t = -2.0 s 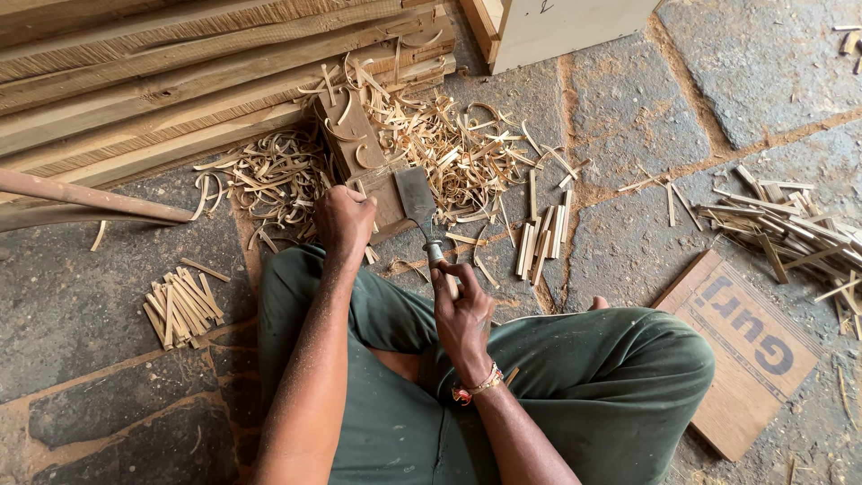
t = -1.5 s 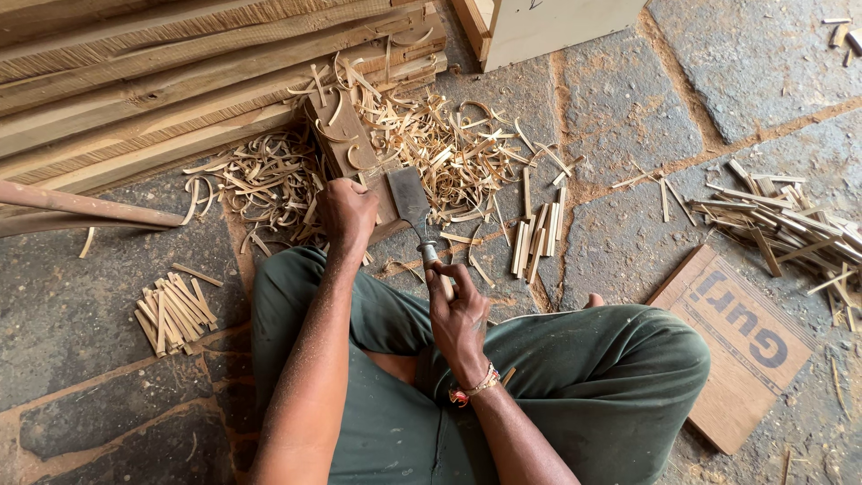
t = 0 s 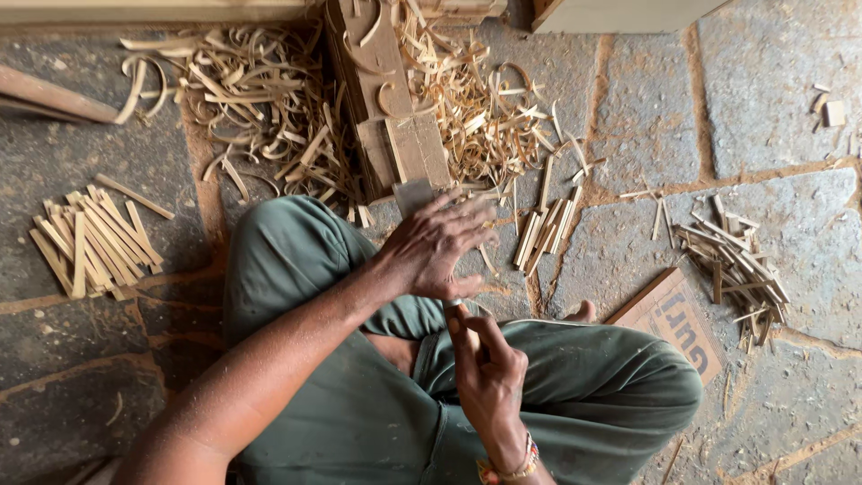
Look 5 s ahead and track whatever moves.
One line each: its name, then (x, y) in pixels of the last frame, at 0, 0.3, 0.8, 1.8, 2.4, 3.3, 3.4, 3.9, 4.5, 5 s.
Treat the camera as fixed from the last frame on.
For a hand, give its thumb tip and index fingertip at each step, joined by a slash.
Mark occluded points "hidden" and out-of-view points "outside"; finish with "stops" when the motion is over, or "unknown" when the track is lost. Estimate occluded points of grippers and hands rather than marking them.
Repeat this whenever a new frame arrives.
wide-bladed chisel: (438, 259) (433, 237) (430, 208) (413, 209) (409, 199) (413, 202) stops
short thin wooden stick: (396, 151) (396, 151) hidden hidden (345, 233) (318, 276) (315, 278) (296, 265) (224, 236) (68, 232)
left hand: (482, 282)/(491, 228) (465, 248)/(486, 194) (446, 151)/(435, 112) (406, 240)/(404, 227) (347, 246)/(339, 227) (314, 286)/(315, 263) (323, 293)/(318, 272) (276, 262)/(295, 243) (205, 232)/(222, 220) (54, 222)/(64, 209)
right hand: (457, 319)/(455, 324) (451, 292)/(450, 297) (443, 251)/(443, 244) (419, 254)/(422, 245) (416, 250)/(423, 240) (419, 251)/(428, 238) stops

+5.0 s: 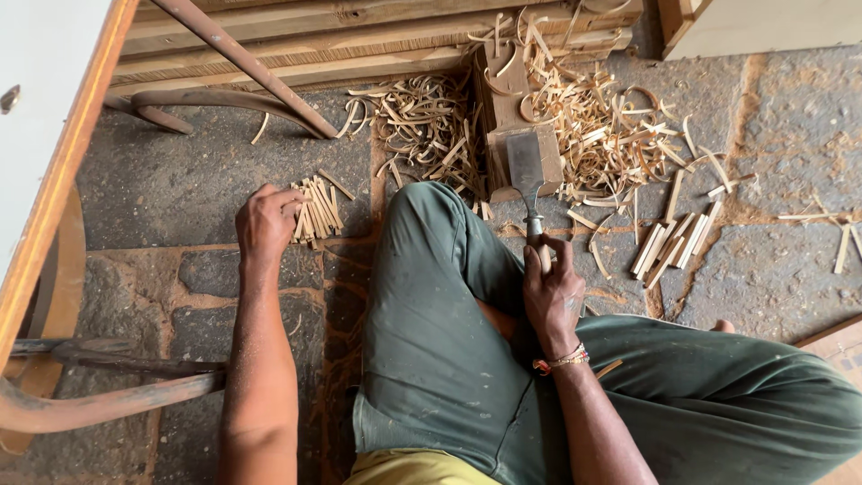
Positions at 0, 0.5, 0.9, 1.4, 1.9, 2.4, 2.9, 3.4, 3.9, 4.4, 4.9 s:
wide-bladed chisel: (532, 206) (531, 207) (531, 206) (529, 207) (529, 209) (529, 210) (522, 205) (507, 202) (506, 202) (516, 204) (520, 204)
short thin wooden stick: hidden hidden hidden hidden hidden hidden hidden hidden (682, 236) (695, 270) (653, 254)
left hand: (294, 202)/(301, 195) (290, 212)/(306, 202) (327, 202)/(300, 190) (330, 201)/(324, 211) (308, 200)/(296, 206) (302, 201)/(284, 204) (522, 186)/(525, 181) (628, 245)/(630, 250) (687, 252)/(677, 243) (693, 282)/(693, 269) (633, 247)/(651, 236)
right hand: (532, 250)/(546, 241) (531, 251)/(545, 241) (530, 251)/(543, 242) (528, 251)/(543, 241) (527, 250)/(543, 242) (523, 251)/(540, 243) (509, 255)/(525, 247) (489, 250)/(508, 237) (485, 251)/(505, 233) (499, 245)/(518, 233) (503, 255)/(521, 243)

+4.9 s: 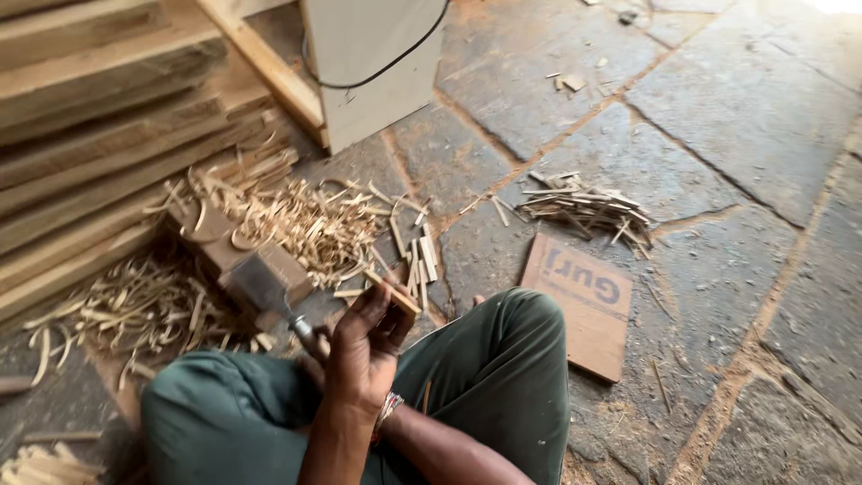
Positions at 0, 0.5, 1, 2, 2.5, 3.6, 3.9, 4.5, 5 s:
wide-bladed chisel: (291, 317) (290, 314) (289, 315) (292, 316) (292, 316) (322, 298) (324, 298) (332, 291) (346, 339)
short thin wooden stick: (392, 292) (393, 295) (392, 296) (392, 298) hidden (264, 285) stops
left hand: (375, 298)/(384, 281) (377, 298)/(376, 273) (374, 300)/(377, 275) (377, 298)/(365, 265) (396, 305)/(389, 282) (270, 316)/(266, 293) (279, 309)/(265, 285) (280, 294)/(264, 273) (383, 332)/(356, 347)
right hand: (306, 368)/(315, 346) (303, 371)/(313, 348) (302, 374)/(311, 351) (299, 380)/(308, 357) (303, 371)/(313, 348) (330, 341)/(346, 321) (330, 340)/(347, 322) (348, 330)/(358, 307) (383, 382)/(385, 355)

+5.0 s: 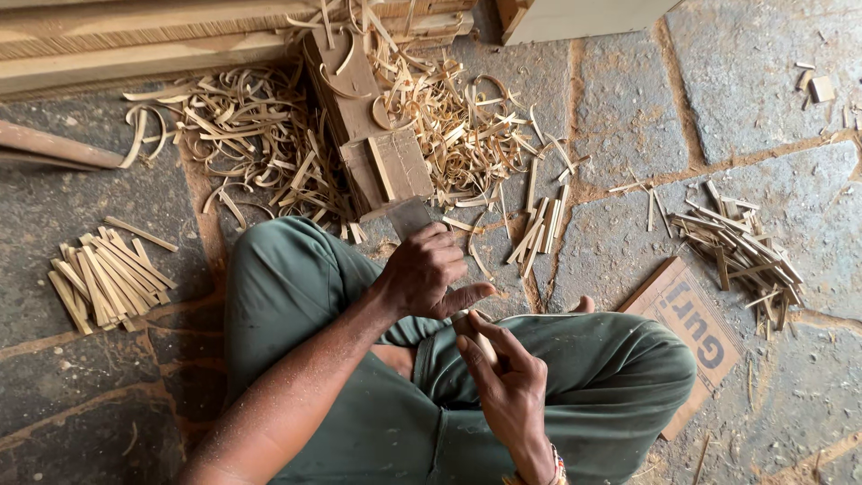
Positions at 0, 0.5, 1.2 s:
left hand: (489, 296)/(444, 287) (485, 285)/(442, 282) (475, 293)/(476, 238)
right hand: (464, 342)/(474, 314) (461, 338)/(469, 308) (450, 325)/(448, 323)

